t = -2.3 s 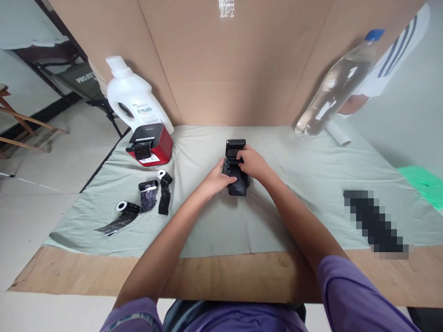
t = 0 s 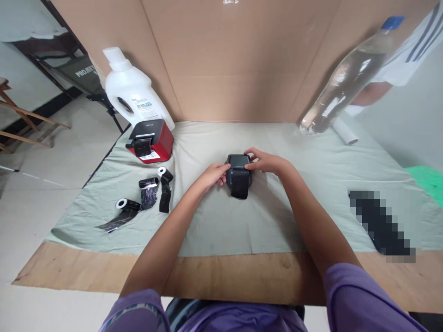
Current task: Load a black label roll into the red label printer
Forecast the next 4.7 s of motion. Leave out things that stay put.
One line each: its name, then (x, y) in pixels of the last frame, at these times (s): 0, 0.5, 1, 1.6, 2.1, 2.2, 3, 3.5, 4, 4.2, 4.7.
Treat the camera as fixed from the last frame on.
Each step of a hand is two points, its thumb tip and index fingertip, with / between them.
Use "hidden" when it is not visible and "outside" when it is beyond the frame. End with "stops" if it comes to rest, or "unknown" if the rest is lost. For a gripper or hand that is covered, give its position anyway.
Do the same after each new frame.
small black label printer: (239, 172) (264, 158) (295, 134) (297, 137) (297, 137) (297, 137) (295, 135) (288, 136) (211, 159) (203, 165) (279, 156)
black label roll: (239, 184) (265, 171) hidden hidden hidden hidden hidden hidden hidden hidden hidden
black smartphone: (381, 225) (381, 225) (381, 225) (377, 219) (421, 238) stops
left hand: (229, 164)/(228, 173) (255, 152)/(249, 147) (290, 128)/(285, 128) (257, 171)/(258, 164) (244, 192)/(247, 186) (245, 192)/(247, 186) (246, 193)/(249, 189) (247, 194)/(251, 190) (247, 199)/(253, 194) (247, 200)/(245, 204) (247, 200)/(253, 196)
right hand: (245, 167)/(243, 156) (272, 152)/(265, 151) (302, 124)/(293, 132) (365, 222)/(387, 206) (399, 237)/(420, 220) (398, 236)/(421, 220) (292, 147)/(305, 137) (276, 138)/(295, 124) (204, 163)/(212, 145) (194, 169)/(204, 153) (272, 156)/(285, 140)

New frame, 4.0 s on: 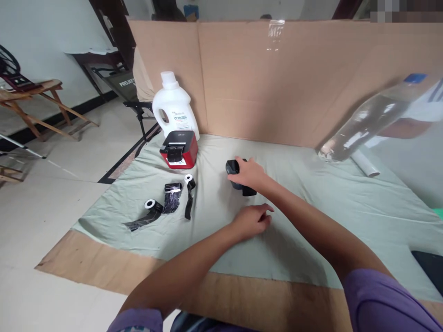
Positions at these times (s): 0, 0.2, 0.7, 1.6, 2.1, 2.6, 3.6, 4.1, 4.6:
small black label printer: (237, 173) (229, 178) (301, 179) (351, 182) stops
red label printer: (181, 149) (181, 149) (181, 149) (181, 149) (179, 148) (252, 165) (266, 184) stops
black label roll: (175, 153) (175, 153) (175, 153) (175, 153) (177, 153) (255, 177) (274, 197) stops
left hand: (269, 218)/(274, 213) (268, 218)/(266, 223) (269, 219)/(274, 216) (214, 169)/(218, 168) (169, 146)/(171, 144) (240, 169)/(237, 152) (253, 183)/(252, 170) (256, 185)/(254, 167) (252, 180)/(254, 170)
right hand: (229, 176)/(237, 160) (219, 181)/(228, 166) (293, 178)/(307, 164) (298, 166)/(313, 147) (178, 162)/(194, 139) unknown

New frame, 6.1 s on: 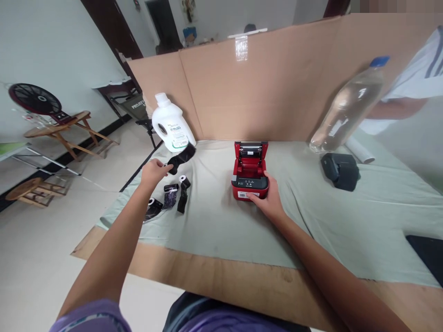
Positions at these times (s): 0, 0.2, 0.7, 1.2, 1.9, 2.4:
black label roll: (182, 158) (165, 170) (168, 175) stops
black label roll: (154, 207) (154, 207) (154, 207) (189, 194) (247, 171) (247, 179)
left hand: (173, 166)/(164, 167) (168, 175)/(158, 176) (163, 182)/(149, 183) unknown
right hand: (248, 193)/(264, 171) (248, 194)/(264, 171) (248, 193)/(264, 171) (256, 173)/(261, 155) (255, 165)/(251, 164) (254, 171)/(251, 170)

